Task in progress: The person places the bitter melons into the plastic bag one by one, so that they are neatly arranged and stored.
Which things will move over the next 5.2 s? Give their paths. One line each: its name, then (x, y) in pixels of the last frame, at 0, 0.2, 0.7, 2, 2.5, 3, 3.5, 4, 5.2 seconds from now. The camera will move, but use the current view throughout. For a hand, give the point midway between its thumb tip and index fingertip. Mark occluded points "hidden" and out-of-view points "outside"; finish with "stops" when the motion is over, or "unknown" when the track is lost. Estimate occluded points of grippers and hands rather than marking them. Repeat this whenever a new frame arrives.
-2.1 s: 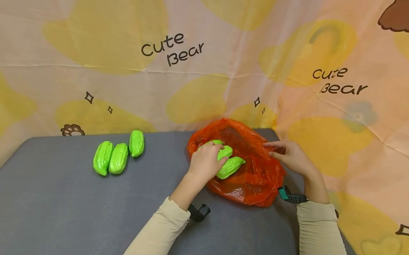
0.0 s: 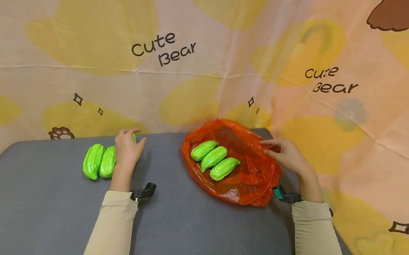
green bitter melon: (130, 147) (130, 147) (131, 144) (140, 141) (143, 139) (146, 135) (150, 133) (160, 132) (190, 128)
left hand: (139, 134) (137, 135) (132, 138) (137, 135) (140, 132) (143, 129) (147, 127) (157, 127) (189, 125)

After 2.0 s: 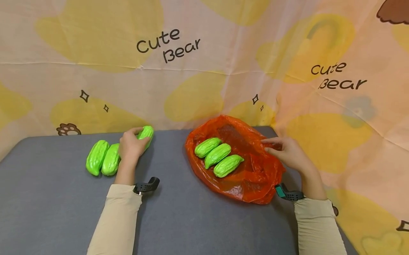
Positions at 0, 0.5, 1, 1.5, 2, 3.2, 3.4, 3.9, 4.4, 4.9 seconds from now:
green bitter melon: (144, 138) (147, 136) (150, 132) (154, 130) (164, 129) (194, 125) (202, 128) (209, 132) (213, 137) (213, 140)
left hand: (142, 131) (145, 129) (147, 126) (152, 124) (162, 124) (193, 122) (199, 125) (207, 130) (210, 135) (212, 137)

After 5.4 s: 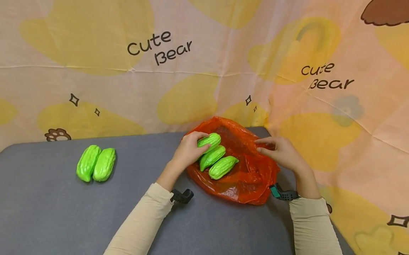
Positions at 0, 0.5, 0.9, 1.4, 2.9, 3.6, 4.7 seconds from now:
left hand: (207, 141) (209, 143) (209, 143) (208, 142) (189, 131) (163, 128) (125, 133)

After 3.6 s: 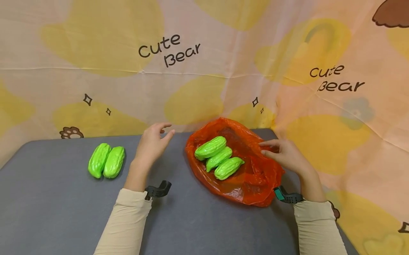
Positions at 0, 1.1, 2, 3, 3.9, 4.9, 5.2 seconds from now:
green bitter melon: (114, 162) (114, 162) (116, 163) (135, 156) (150, 154) (151, 154) (154, 151)
left hand: (170, 128) (134, 132) (120, 142) (136, 143) (153, 145) (155, 145) (156, 142)

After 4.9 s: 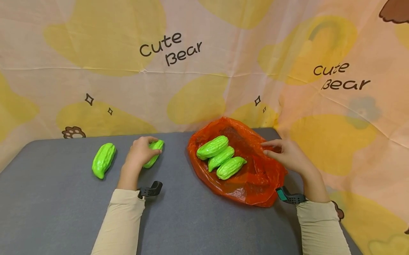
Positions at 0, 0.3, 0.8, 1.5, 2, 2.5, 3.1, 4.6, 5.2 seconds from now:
green bitter melon: (153, 154) (155, 151) (161, 144) (179, 140) (188, 140) (200, 139) (219, 139) (230, 149) (229, 154)
left hand: (156, 145) (158, 142) (164, 136) (181, 134) (191, 136) (203, 137) (222, 138) (235, 148) (234, 152)

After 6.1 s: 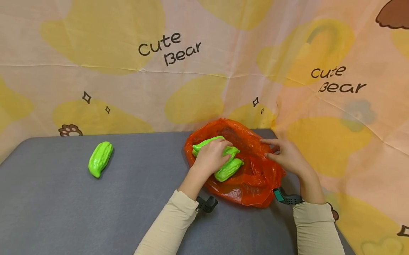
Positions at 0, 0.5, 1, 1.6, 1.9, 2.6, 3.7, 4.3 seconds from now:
left hand: (230, 151) (223, 145) (207, 138) (190, 137) (182, 139) (153, 139) (126, 139) (114, 140)

